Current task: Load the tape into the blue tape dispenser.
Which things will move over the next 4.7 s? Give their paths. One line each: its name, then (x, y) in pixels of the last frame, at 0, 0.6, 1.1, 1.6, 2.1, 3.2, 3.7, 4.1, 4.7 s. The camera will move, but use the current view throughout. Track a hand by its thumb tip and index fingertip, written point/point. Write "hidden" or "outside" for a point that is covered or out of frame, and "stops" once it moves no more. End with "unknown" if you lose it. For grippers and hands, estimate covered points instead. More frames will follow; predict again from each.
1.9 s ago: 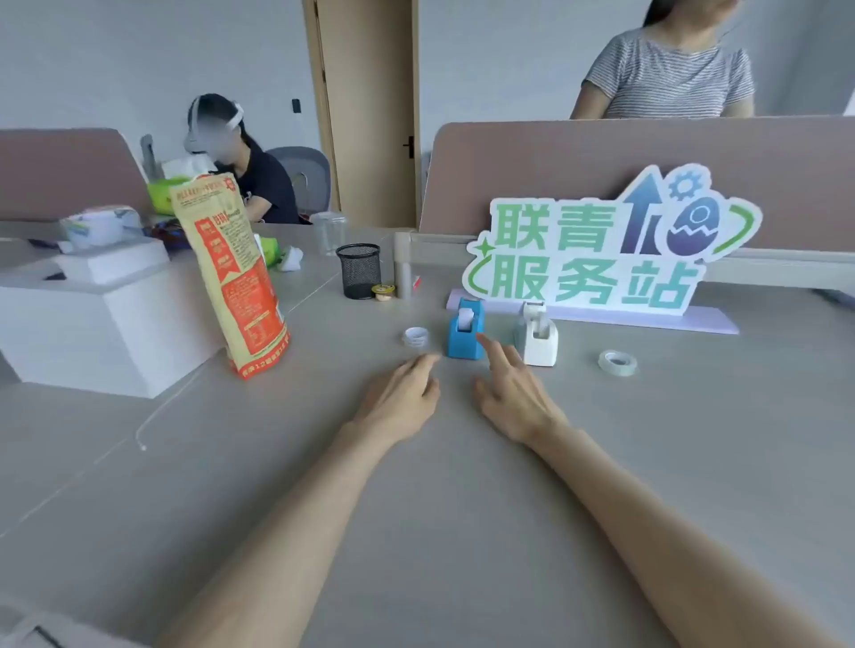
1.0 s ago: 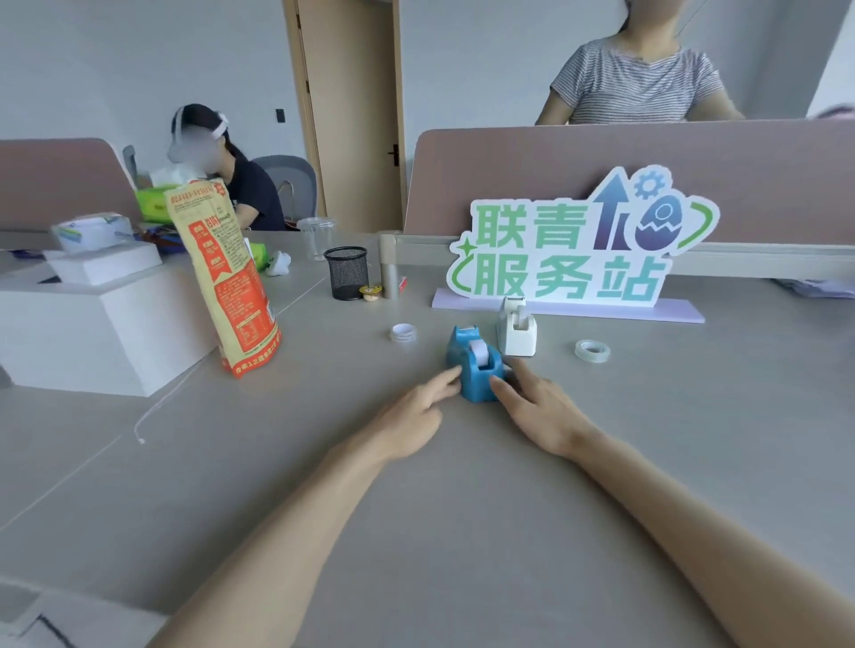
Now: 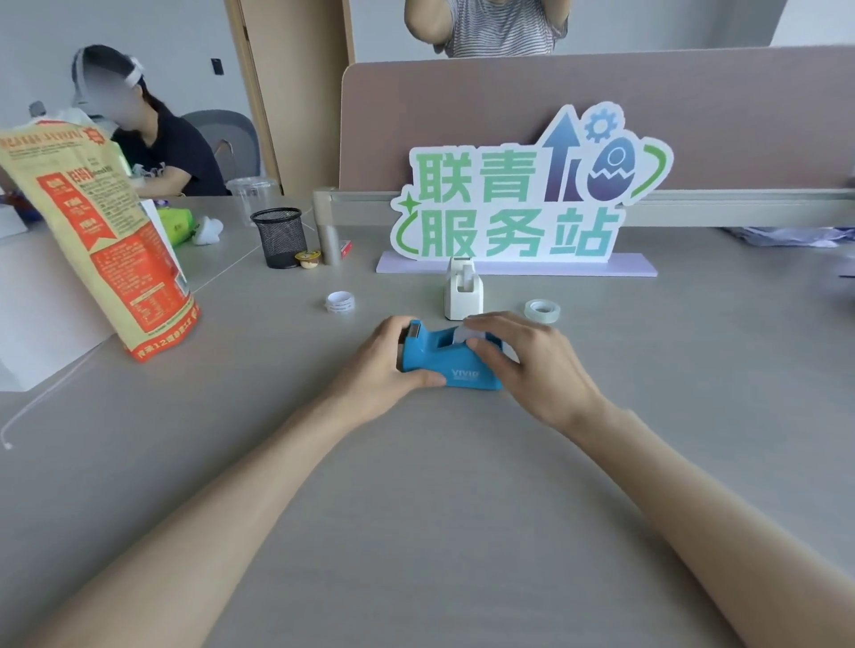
lavender empty tape core: (469, 335) (469, 340) (473, 339) (472, 340) (474, 340) (456, 365) (449, 366) (434, 378) (424, 395)
small white plastic spindle: hidden hidden hidden hidden hidden (461, 368) (454, 370) (458, 372) (465, 384)
left hand: (446, 377)/(423, 329) (449, 379)/(428, 322) (449, 378)/(432, 322) (449, 379)/(434, 324) (449, 381)/(433, 332) (456, 386)/(452, 355) (442, 367)/(443, 358) (442, 373)/(441, 369) (422, 382)/(434, 378)
right hand: (478, 339)/(466, 328) (504, 357)/(477, 347) (513, 349)/(482, 349) (514, 348)/(481, 351) (516, 338)/(478, 335) (474, 359)/(464, 348) (462, 372)/(455, 349) (469, 392)/(453, 355) (474, 393)/(459, 378)

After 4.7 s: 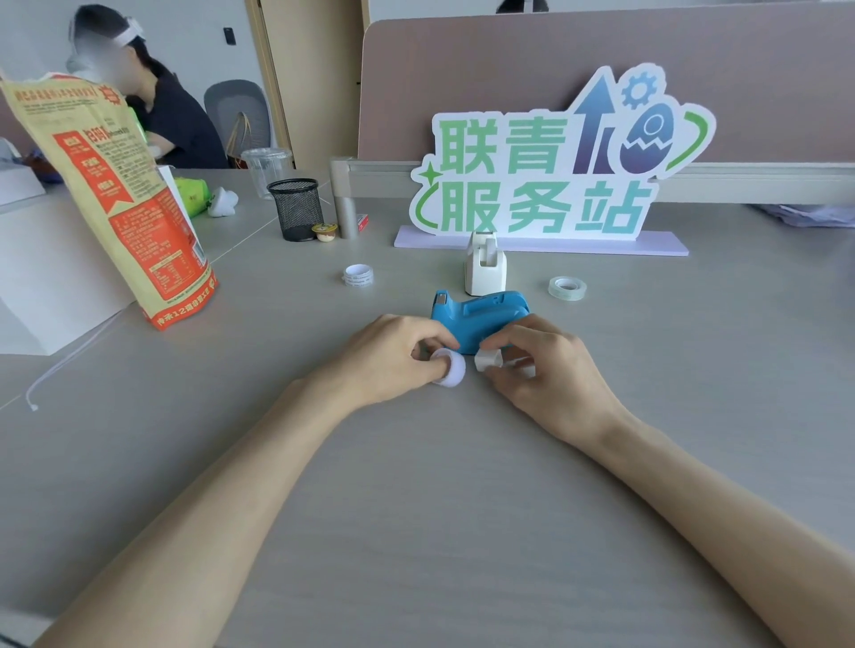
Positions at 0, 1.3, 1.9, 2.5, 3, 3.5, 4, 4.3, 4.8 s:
tape roll with printed core: (358, 275) (380, 298) (471, 306) (486, 303) (483, 315) (488, 310) (489, 313) (491, 308) (511, 325)
small white plastic spindle: (489, 359) (493, 361) (508, 325) (507, 311) (504, 319) (508, 312) (503, 316) (505, 306) (513, 312)
left hand: (444, 356)/(457, 352) (371, 298)/(376, 290) (467, 300)/(471, 287) (473, 316)/(495, 295) (481, 336)/(497, 314) (492, 326)/(502, 312) (482, 323)/(499, 309) (453, 291)/(488, 307) (492, 333)/(485, 292)
right hand: (497, 369)/(483, 353) (480, 373)/(472, 349) (512, 326)/(502, 318) (506, 321)/(506, 299) (498, 328)/(509, 309) (510, 321)/(505, 301) (510, 318)/(506, 308) (499, 317)/(502, 277) (515, 306)/(514, 296)

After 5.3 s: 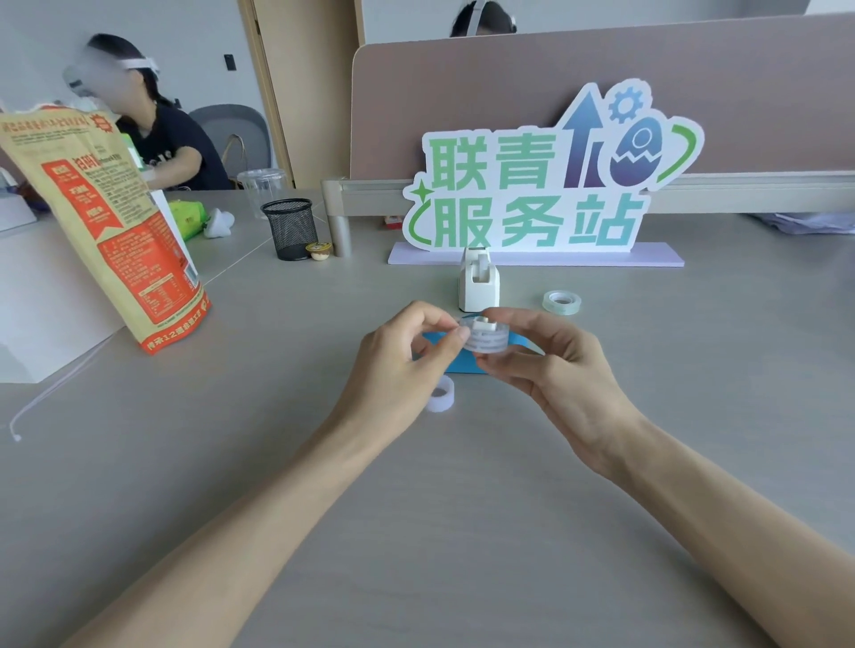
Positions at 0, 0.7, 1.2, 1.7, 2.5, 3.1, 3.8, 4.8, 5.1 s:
blue tape dispenser: (470, 358) (470, 358) (470, 358) (470, 358) (470, 358) (470, 358) (470, 358) (451, 349) (453, 347)
tape roll with printed core: (485, 335) (488, 334) (488, 336) (497, 300) (492, 309) (488, 313) stops
left hand: (465, 330)/(459, 334) (466, 338)/(467, 339) (453, 334)/(455, 342) (458, 301)/(454, 283) (463, 310)/(463, 299) (462, 310)/(462, 297) (462, 307)/(462, 295) (388, 298)/(390, 294) (393, 298)/(387, 295)
right hand: (487, 363)/(482, 320) (495, 345)/(483, 321) (494, 352)/(487, 326) (503, 305)/(503, 285) (501, 310)/(493, 289) (508, 313)/(498, 301) (502, 328)/(490, 315) (499, 319)/(499, 292) (500, 319)/(497, 297)

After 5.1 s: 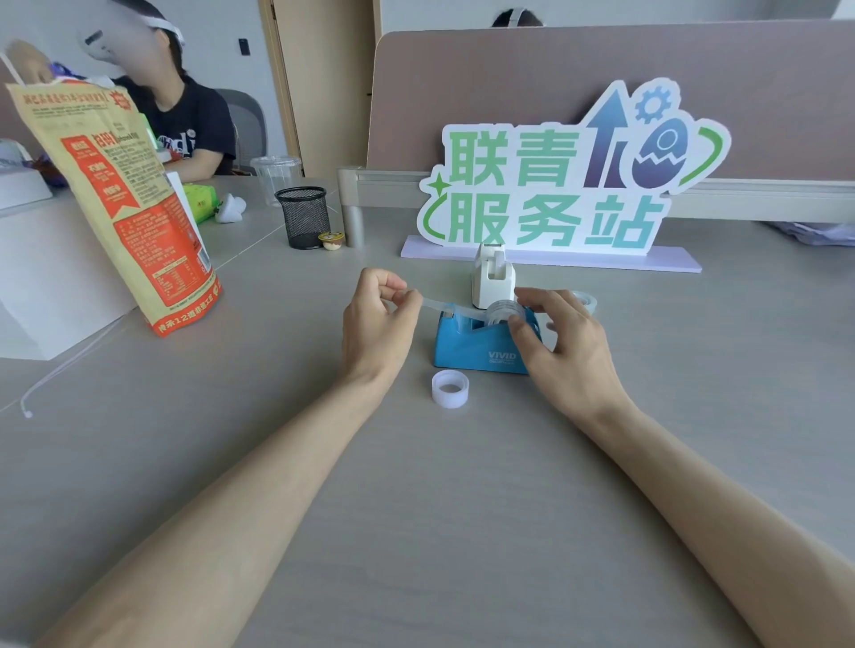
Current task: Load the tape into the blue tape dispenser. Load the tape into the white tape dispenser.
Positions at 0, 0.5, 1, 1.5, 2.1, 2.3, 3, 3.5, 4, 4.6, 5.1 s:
blue tape dispenser: (484, 343) (484, 344) (484, 344) (484, 343) (487, 343) (488, 343) (456, 324) (426, 284) (421, 271) stops
lavender empty tape core: (450, 389) (450, 389) (450, 389) (450, 389) (450, 389) (450, 389) (450, 389) (450, 389) (450, 389) (450, 388) (379, 295)
tape roll with printed core: (504, 314) (504, 314) (504, 313) (505, 312) (504, 313) (503, 313) (461, 305) (425, 266) (420, 253) stops
left hand: (410, 291)/(404, 288) (410, 302)/(406, 293) (424, 321)/(425, 315) (427, 327)/(433, 325) (433, 355)/(432, 338) (448, 356)/(426, 342) (433, 319)/(435, 331) (414, 294)/(403, 311) (406, 279)/(394, 293) (465, 407)/(462, 367) (380, 297)/(376, 294)
right hand: (518, 317)/(515, 294) (519, 318)/(516, 298) (518, 316)/(515, 299) (517, 317)/(515, 298) (518, 312)/(517, 299) (521, 322)/(514, 302) (466, 348)/(476, 328) (423, 303)/(456, 303) (439, 288)/(448, 286) (475, 344)/(474, 347) (482, 301)/(493, 284)

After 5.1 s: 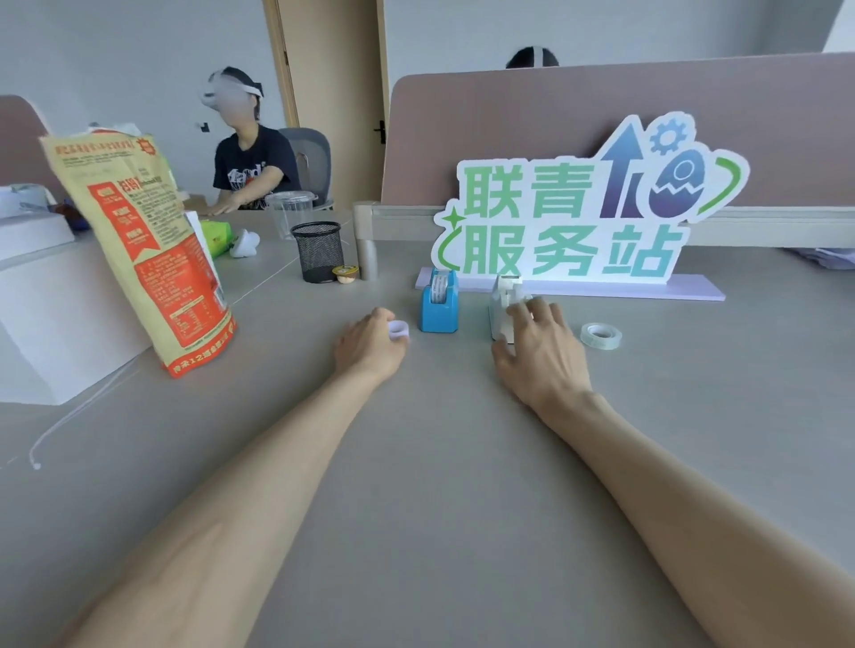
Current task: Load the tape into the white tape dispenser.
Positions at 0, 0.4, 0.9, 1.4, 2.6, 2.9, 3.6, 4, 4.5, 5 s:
white tape dispenser: (506, 307) (504, 305) (507, 327) (533, 430) (568, 452) (566, 443) (600, 405) stops
lavender empty tape core: (397, 330) (407, 309) stops
thin white tape core: hidden hidden hidden (554, 389) (578, 391) (600, 362) (565, 392) (560, 388) (582, 392) (582, 420)
small white plastic spindle: hidden hidden hidden hidden hidden (599, 369) (557, 398) (549, 393) (552, 390) (532, 413)
left hand: (398, 333)/(393, 329) (404, 314)/(396, 297) (408, 354)/(399, 337) (464, 380)/(488, 351) (512, 437)/(509, 380) (506, 424)/(505, 368) (486, 344)/(493, 347) (559, 410)/(519, 379) (544, 403)/(542, 380) (527, 421)/(551, 401)
right hand: (504, 336)/(515, 318) (493, 323)/(518, 278) (504, 350)/(532, 294) (563, 457)/(553, 395) (596, 375)/(570, 374) (623, 344)/(593, 336) (581, 386)/(572, 373) (581, 385)/(575, 368) (581, 385)/(579, 365) (581, 419)/(571, 411)

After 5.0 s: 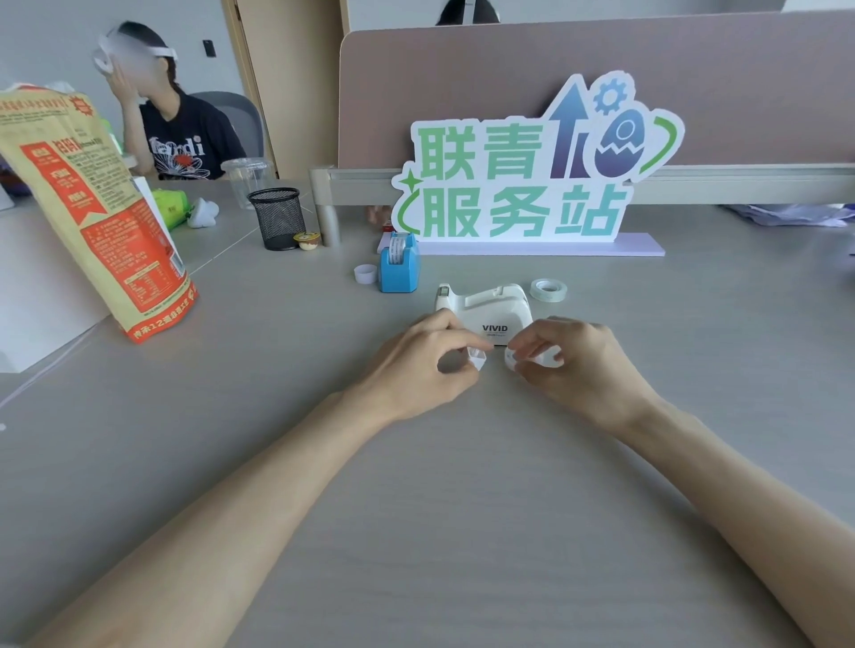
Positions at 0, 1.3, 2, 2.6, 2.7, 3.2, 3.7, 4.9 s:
clear greenish tape roll: (548, 290) (535, 280) (514, 295) (502, 304) (502, 306) (501, 312) (498, 315) (504, 311)
small white plastic spindle: (477, 357) (485, 312) (495, 303) (488, 308) (488, 310) (489, 314) (488, 316) (503, 322)
left hand: (471, 364)/(495, 346) (480, 327)/(480, 307) (493, 312)/(490, 293) (487, 312)/(483, 303) (486, 315)/(485, 306) (487, 320)/(482, 312) (487, 323)/(480, 317) (496, 313)/(495, 316)
right hand: (520, 361)/(511, 354) (549, 285)/(538, 300) (530, 295)/(507, 299) (507, 325)/(499, 305) (505, 330)/(498, 307) (500, 337)/(496, 310) (500, 331)/(496, 318) (514, 318)/(508, 305)

